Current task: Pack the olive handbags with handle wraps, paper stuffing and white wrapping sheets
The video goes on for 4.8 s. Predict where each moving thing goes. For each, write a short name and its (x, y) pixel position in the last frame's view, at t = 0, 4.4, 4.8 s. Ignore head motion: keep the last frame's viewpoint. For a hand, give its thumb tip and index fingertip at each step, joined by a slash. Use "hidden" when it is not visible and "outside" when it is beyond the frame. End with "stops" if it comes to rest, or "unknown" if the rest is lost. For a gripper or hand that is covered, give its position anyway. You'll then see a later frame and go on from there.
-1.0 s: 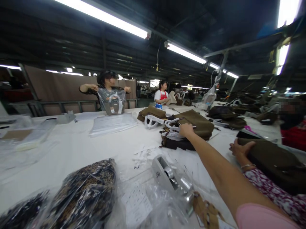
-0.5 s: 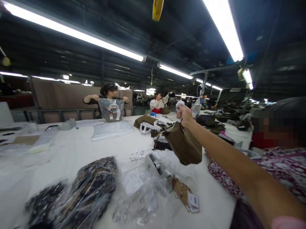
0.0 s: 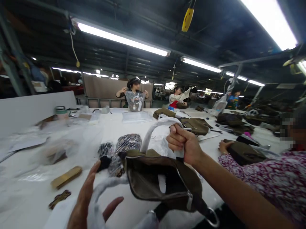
olive handbag with white-wrapped handles: (162, 181) outside (145, 224)

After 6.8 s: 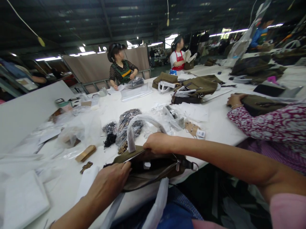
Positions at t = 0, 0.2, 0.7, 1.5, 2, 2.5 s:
left hand: (126, 170)/(128, 172) (130, 170)/(139, 167) (132, 176)/(135, 178) (140, 174)/(147, 172) (145, 183)/(151, 174) (107, 142)/(109, 138)

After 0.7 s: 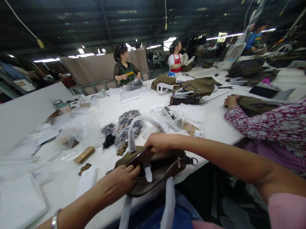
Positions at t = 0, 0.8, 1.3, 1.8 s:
left hand: (131, 176)/(134, 178) (140, 174)/(146, 172) (144, 183)/(150, 174) (107, 142)/(108, 138)

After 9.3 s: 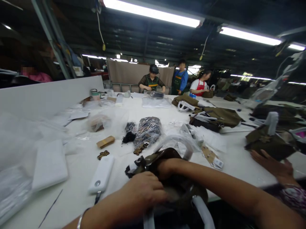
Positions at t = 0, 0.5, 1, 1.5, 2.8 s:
olive handbag with white-wrapped handles: (170, 180) (172, 172) (177, 177) (163, 168) (163, 168)
left hand: (163, 202)/(166, 206) (160, 156)/(163, 155) (132, 164)/(137, 159) outside outside

